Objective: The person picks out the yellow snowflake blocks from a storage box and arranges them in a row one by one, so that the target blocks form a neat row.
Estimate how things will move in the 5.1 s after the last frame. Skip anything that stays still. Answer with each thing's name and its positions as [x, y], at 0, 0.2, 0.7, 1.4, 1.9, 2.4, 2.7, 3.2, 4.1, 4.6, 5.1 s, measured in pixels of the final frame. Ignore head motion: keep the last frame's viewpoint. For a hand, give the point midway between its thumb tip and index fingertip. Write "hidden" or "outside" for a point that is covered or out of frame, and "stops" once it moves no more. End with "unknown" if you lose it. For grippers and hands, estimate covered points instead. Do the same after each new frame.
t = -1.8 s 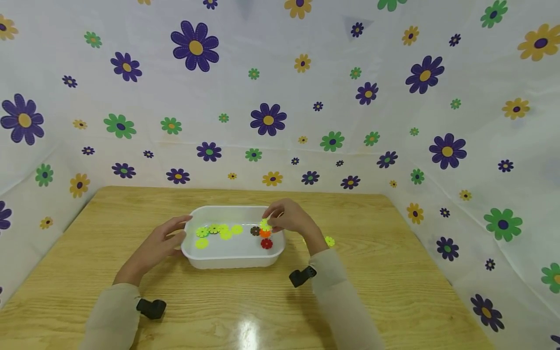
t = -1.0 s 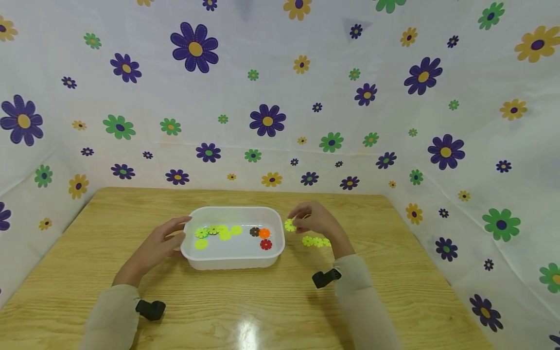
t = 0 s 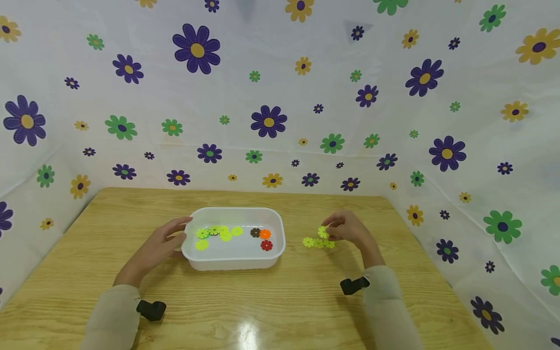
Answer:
yellow snowflake block: [323, 232] [329, 235] [338, 240] [339, 242] stops
right hand: [324, 226] [330, 230] [339, 234] [342, 237] [342, 234] [324, 219] [307, 216] [281, 215] [237, 228] [218, 234] [208, 240]

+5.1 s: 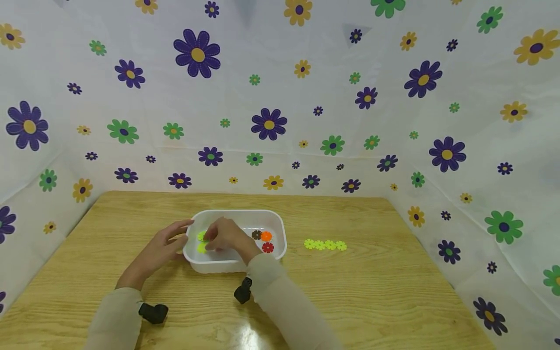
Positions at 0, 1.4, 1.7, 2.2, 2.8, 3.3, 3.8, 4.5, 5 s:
yellow snowflake block: [202, 248] [209, 246] [218, 240] [235, 234] [262, 231] [285, 232] [310, 233] [337, 235] [349, 239]
right hand: [210, 242] [215, 240] [223, 235] [239, 227] [265, 225] [289, 226] [312, 226] [338, 229] [350, 233]

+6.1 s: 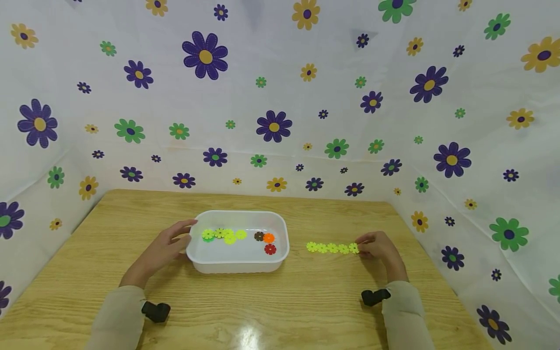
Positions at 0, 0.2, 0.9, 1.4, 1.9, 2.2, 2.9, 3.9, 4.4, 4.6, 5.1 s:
yellow snowflake block: [242, 234] [242, 234] [242, 234] [242, 234] [242, 234] [242, 234] [242, 234] [240, 243] [246, 237] [251, 234] [266, 229]
right hand: [357, 243] [357, 243] [337, 230] [300, 221] [271, 222] [259, 226] [242, 233] [244, 236] [250, 230] [255, 228] [270, 224]

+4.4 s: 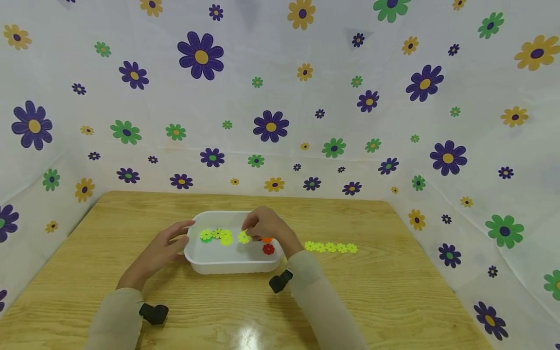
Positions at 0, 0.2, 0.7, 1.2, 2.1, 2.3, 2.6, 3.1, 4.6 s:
yellow snowflake block: [244, 237] [249, 234] [264, 229] [280, 226] [318, 231] [327, 233] [338, 236] [351, 241] [362, 249]
right hand: [248, 231] [253, 229] [268, 224] [284, 221] [320, 225] [329, 227] [339, 231] [353, 236] [366, 241]

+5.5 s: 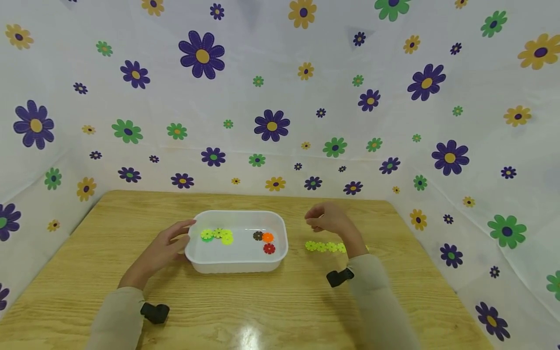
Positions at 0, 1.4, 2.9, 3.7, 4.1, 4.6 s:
yellow snowflake block: [226, 234] [226, 234] [227, 240] [234, 240] [249, 233] [272, 228]
right hand: [308, 219] [237, 228] [230, 234] [239, 234] [253, 227] [275, 223]

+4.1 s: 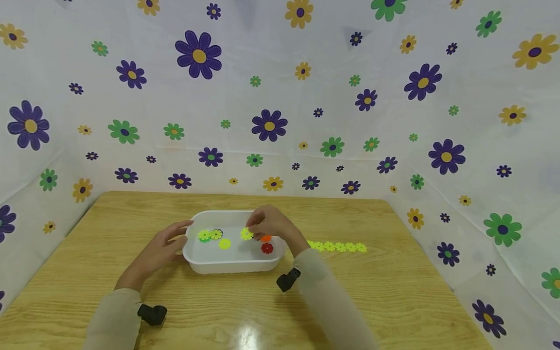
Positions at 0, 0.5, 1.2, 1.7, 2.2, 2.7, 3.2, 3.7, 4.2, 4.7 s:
yellow snowflake block: [247, 233] [270, 228] [307, 230] [331, 234] [349, 237] [362, 240] [369, 244] [373, 247] stops
right hand: [251, 227] [273, 223] [310, 224] [332, 227] [350, 231] [364, 234] [372, 237] [376, 241] [375, 242] [372, 236]

